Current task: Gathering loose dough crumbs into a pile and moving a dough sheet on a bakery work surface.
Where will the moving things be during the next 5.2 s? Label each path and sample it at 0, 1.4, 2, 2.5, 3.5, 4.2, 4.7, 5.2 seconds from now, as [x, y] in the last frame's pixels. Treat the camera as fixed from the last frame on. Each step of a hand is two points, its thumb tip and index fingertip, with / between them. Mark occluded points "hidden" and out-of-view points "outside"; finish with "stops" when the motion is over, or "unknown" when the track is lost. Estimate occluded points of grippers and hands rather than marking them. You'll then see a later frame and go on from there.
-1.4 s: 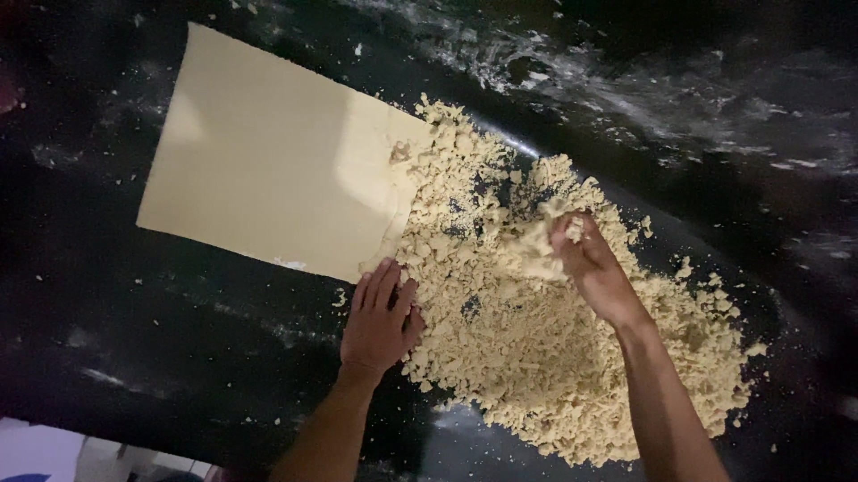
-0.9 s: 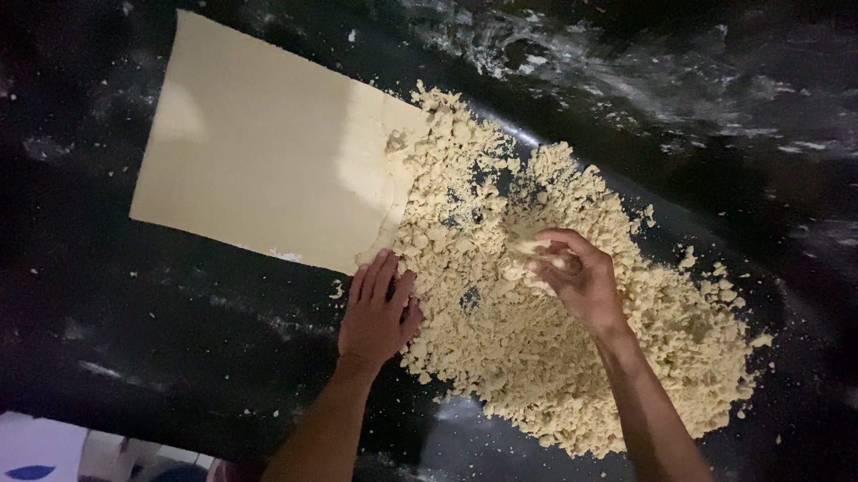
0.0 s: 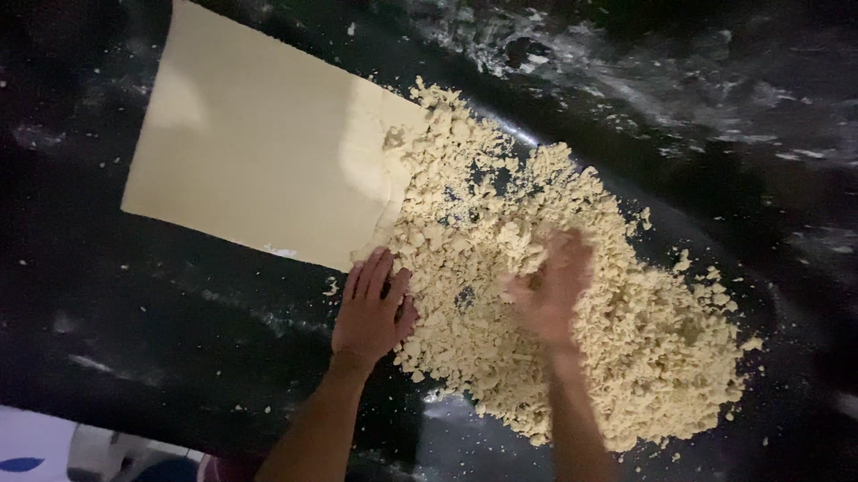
pile of dough crumbs: [550, 288] [553, 288] [550, 289] [551, 299] [554, 331] [601, 342] [625, 371] [619, 349]
left hand: [409, 299]/[408, 273] [408, 298]/[408, 273] [409, 299]/[409, 272] [408, 299]/[409, 273] [418, 280]/[411, 251] [497, 263]/[502, 256] [458, 335]/[453, 306] [511, 339]/[512, 300]
right hand: [508, 269]/[552, 225] [469, 295]/[507, 245] [522, 249]/[533, 229] [545, 232]/[537, 201] [504, 198]/[497, 180] [520, 273]/[524, 268] [564, 362]/[563, 340] [544, 402]/[494, 373]

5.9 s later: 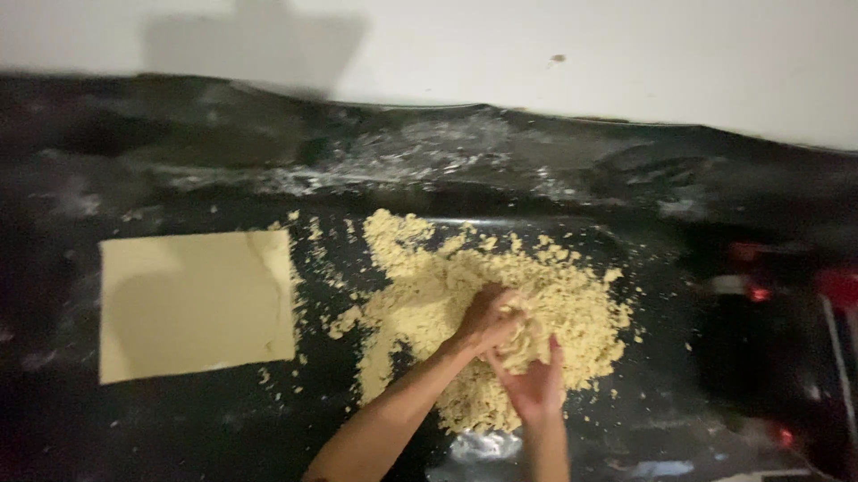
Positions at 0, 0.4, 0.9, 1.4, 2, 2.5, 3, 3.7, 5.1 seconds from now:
pile of dough crumbs: [493, 321] [499, 312] [522, 306] [506, 298] [532, 310] [536, 324] [540, 316] [569, 277] [555, 264]
left hand: [523, 309]/[518, 294] [358, 313]/[348, 287] [492, 304]/[478, 274] [398, 245]/[395, 220] [484, 306]/[468, 281] [541, 303]/[530, 284] [442, 395]/[446, 396] [564, 253]/[533, 268] [304, 377]/[286, 379]
right hand: [549, 336]/[524, 322] [423, 430]/[420, 434] [475, 326]/[458, 308] [510, 400]/[473, 395] [497, 355]/[481, 338] [606, 351]/[573, 347] [619, 408]/[579, 408] [589, 249]/[579, 257] unknown

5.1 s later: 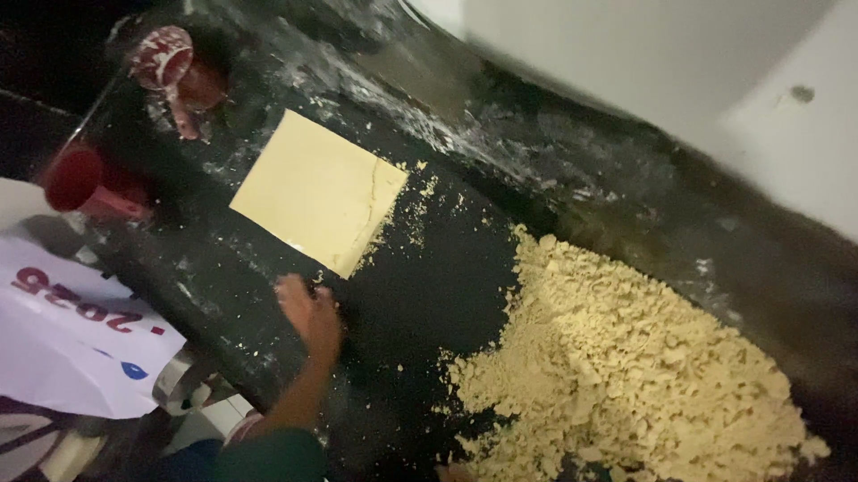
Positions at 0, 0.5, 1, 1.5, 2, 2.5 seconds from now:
pile of dough crumbs: [630, 368] [644, 363] [654, 362] [663, 381] [663, 381] [661, 370]
left hand: [334, 288]/[320, 278] [508, 373]/[507, 331] [539, 355]/[509, 326] outside [517, 420]/[502, 399] [539, 349]/[512, 309]

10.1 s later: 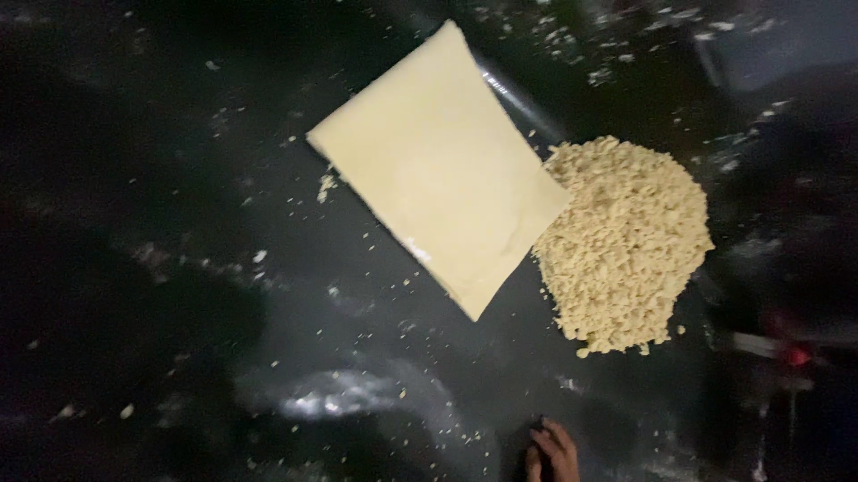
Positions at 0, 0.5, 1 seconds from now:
right hand: [534, 446]/[531, 431] [535, 446]/[531, 433] [524, 467]/[524, 444]

